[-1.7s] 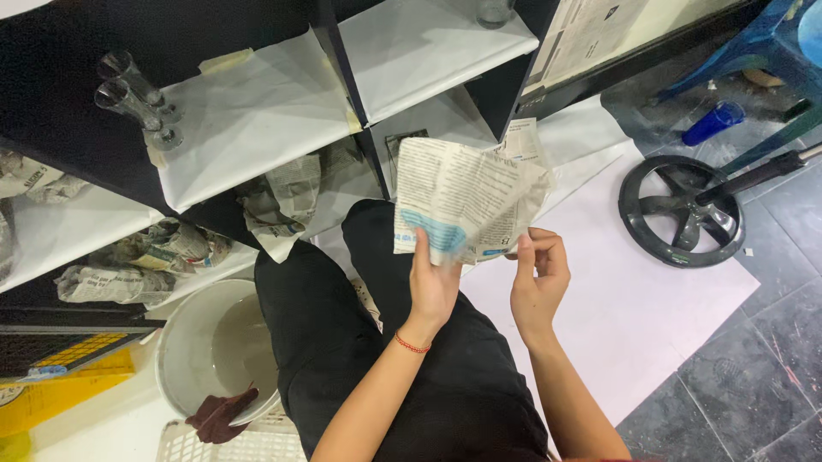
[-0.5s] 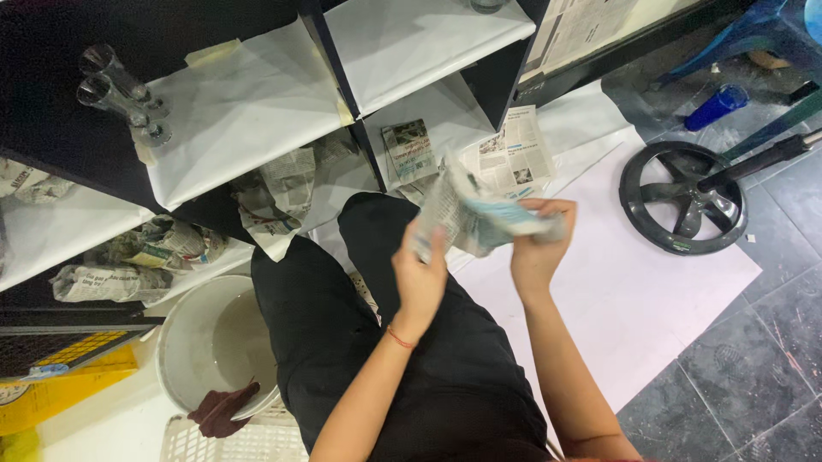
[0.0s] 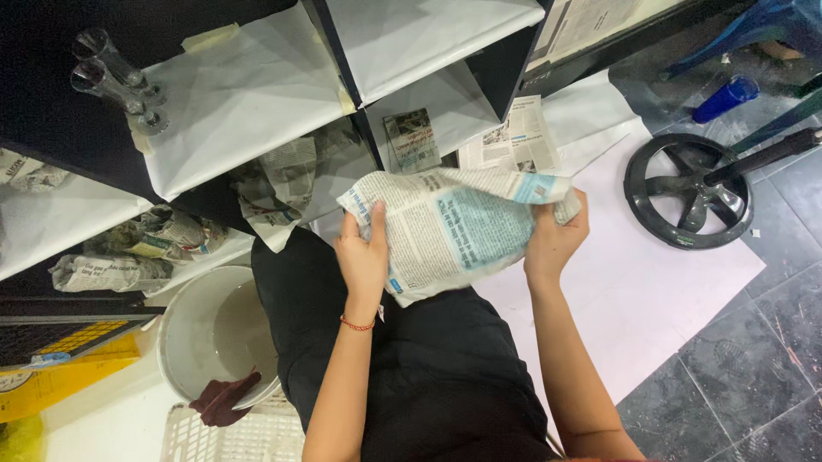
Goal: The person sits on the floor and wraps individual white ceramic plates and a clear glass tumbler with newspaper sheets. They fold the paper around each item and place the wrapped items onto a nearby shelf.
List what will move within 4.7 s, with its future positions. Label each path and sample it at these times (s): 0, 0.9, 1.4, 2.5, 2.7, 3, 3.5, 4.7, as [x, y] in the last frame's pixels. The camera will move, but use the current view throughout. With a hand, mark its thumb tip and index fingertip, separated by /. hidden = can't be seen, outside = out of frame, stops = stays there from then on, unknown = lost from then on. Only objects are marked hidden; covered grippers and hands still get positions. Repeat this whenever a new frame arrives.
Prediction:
newspaper sheet with a light blue text box: [456, 231] [431, 238] [409, 237] [405, 248] [407, 253] [415, 252] [411, 256] [430, 272]
clear glass tumbler: hidden hidden hidden hidden hidden [521, 71] [476, 214] [458, 305]
left hand: [382, 207]/[365, 202] [423, 181]/[410, 177] [416, 209]/[397, 179] [456, 236]/[426, 187] [456, 234]/[431, 186] [488, 276]/[472, 227] [476, 345]/[477, 282] [450, 320]/[449, 314]
right hand: [542, 189]/[547, 188] [468, 163]/[481, 153] [449, 171]/[456, 170] unknown

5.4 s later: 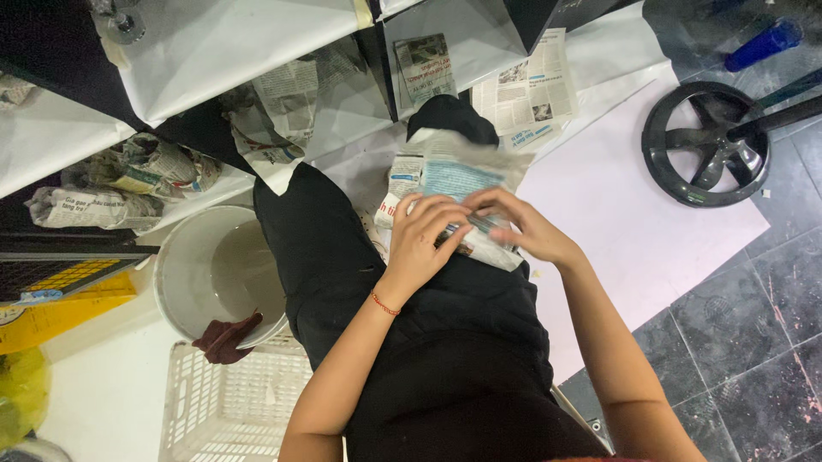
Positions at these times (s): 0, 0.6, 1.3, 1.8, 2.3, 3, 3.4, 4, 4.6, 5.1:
newspaper sheet with a light blue text box: [452, 205] [432, 205] [438, 199] [424, 192] [440, 184] [438, 213] [378, 203] [476, 288] [473, 256] [465, 266]
clear glass tumbler: hidden hidden hidden hidden hidden [439, 221] [453, 242] [478, 281] hidden hidden
left hand: [469, 229]/[463, 223] [455, 229]/[450, 218] [445, 231]/[464, 199] [448, 241]/[459, 199] [473, 238]/[455, 195] [467, 266]/[449, 221] [411, 233]/[400, 200] [471, 314]/[453, 234] [457, 288]/[456, 264] [464, 297]/[458, 258]
right hand: [483, 235]/[469, 204] [463, 239]/[456, 213] [477, 219]/[474, 183] [464, 249]/[476, 201] [471, 235]/[488, 194] [444, 271]/[459, 216] [413, 280]/[467, 207] [434, 286]/[456, 214] [461, 260]/[476, 220] [454, 270]/[466, 223]

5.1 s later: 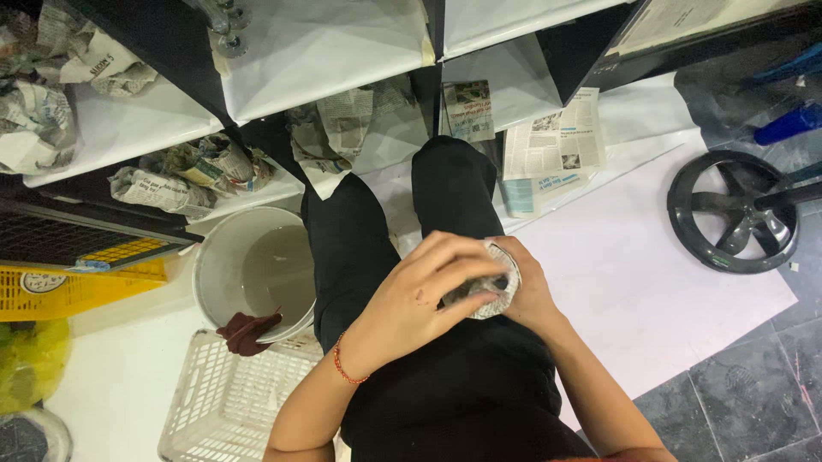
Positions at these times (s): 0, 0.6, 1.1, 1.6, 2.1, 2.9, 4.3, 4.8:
newspaper sheet with a light blue text box: [488, 280] [456, 270] [326, 277] [142, 251] [64, 55] [116, 52] [128, 53] [128, 55]
left hand: [490, 302]/[489, 265] [473, 298]/[455, 277] [352, 263]/[343, 259] [268, 238]/[231, 213] [178, 67]/[97, 45] [192, 73]/[115, 31] [212, 93]/[153, 51] [167, 90]/[158, 58]
right hand: [472, 286]/[489, 243] [459, 288]/[472, 239] [373, 290]/[372, 226] [247, 265]/[227, 196] [247, 245]/[242, 182] [295, 236]/[293, 184] [307, 233]/[304, 186] [308, 232]/[307, 186]

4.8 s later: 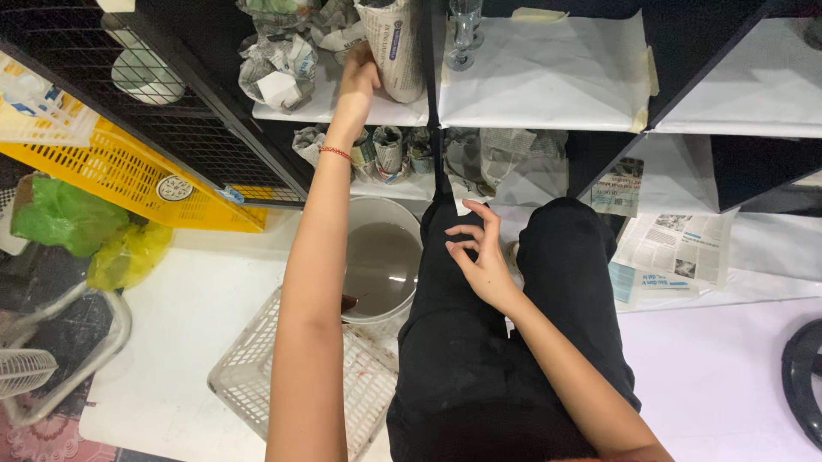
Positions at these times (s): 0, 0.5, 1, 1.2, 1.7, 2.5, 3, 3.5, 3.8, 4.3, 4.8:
newspaper sheet with a blue headline and photos: [618, 186] [618, 186] [618, 186] [612, 188] [663, 222] [676, 309] [660, 332] [606, 358] [651, 323] [737, 220] [760, 182]
left hand: [370, 75]/[373, 45] [425, 139]/[425, 121] [607, 248]/[611, 209] [619, 258]/[629, 224] [637, 266]/[659, 226] [660, 260]/[650, 255] [619, 242]/[627, 254] [619, 261]/[627, 268] [631, 250]/[626, 229] [726, 183]/[787, 145] [806, 109]/outside
right hand: [450, 246]/[469, 205] [491, 221]/[504, 185] [625, 219]/[627, 212] [620, 215]/[616, 218] [695, 256]/[685, 243] [752, 329]/[714, 316] [784, 420]/[705, 352] [776, 375]/[711, 369] [807, 323]/[777, 338] outside outside

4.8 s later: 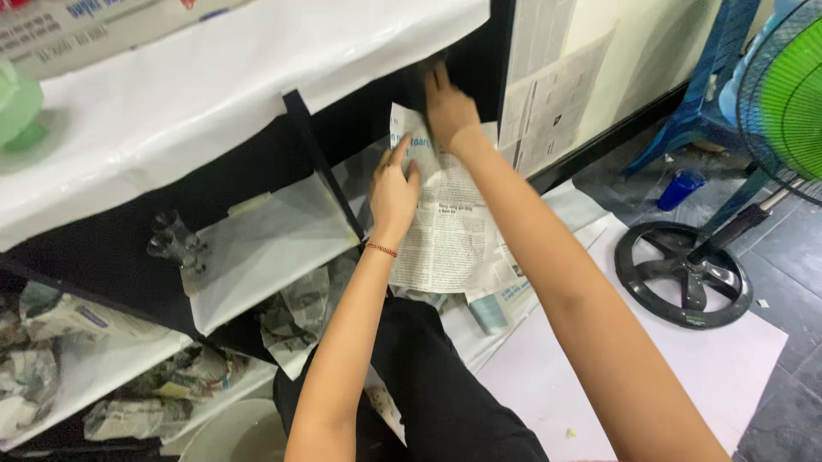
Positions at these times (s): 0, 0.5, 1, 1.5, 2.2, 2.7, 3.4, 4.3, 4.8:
newspaper sheet with a blue headline and photos: [443, 208] [425, 205] [467, 345] [405, 367] [423, 382] [405, 346] [372, 367] [408, 349] [405, 358]
ribbed clear glass tumbler: hidden [459, 110] [547, 259] [492, 305] [507, 315] [533, 315] [537, 318] [477, 363] [482, 364]
left hand: [413, 163]/[407, 132] [431, 198]/[416, 152] [472, 302]/[467, 266] [402, 343]/[371, 307] [430, 394]/[419, 326] [406, 332]/[410, 291] [450, 375]/[463, 338] [498, 396]/[496, 358] [493, 443]/[464, 375]
right hand: [439, 111]/[433, 70] [457, 139]/[460, 135] [534, 280]/[565, 281] [485, 329]/[515, 325] [515, 330]/[551, 317] [548, 328]/[584, 319] [550, 328]/[587, 322] [479, 326]/[507, 330] [477, 311]/[499, 328]

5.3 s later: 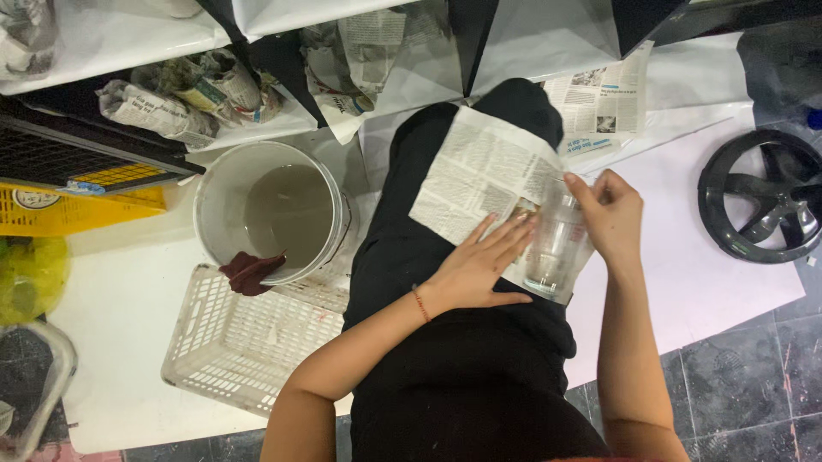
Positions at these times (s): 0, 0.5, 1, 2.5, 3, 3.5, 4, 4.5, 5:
newspaper sheet with a blue headline and photos: [498, 195] [506, 200] [425, 191] [425, 176] [416, 177] [421, 182] [426, 181] [448, 198] [455, 199]
ribbed clear glass tumbler: [560, 239] [563, 242] [470, 235] [465, 215] [461, 213] [450, 212] [455, 202] hidden hidden
left hand: [529, 303]/[531, 230] [517, 287]/[534, 244] [413, 250]/[445, 228] [428, 244]/[432, 221] [422, 240]/[431, 224] [412, 232]/[415, 204] [407, 228]/[410, 211] [447, 254]/[440, 219] [450, 227]/[469, 191]
right hand: [570, 180]/[593, 209] [592, 187]/[607, 221] [508, 194]/[504, 215] [482, 255]/[463, 218] [493, 237]/[493, 234] [492, 233]/[502, 224] [476, 208]/[498, 193] [491, 208]/[518, 192] [509, 204]/[526, 183]

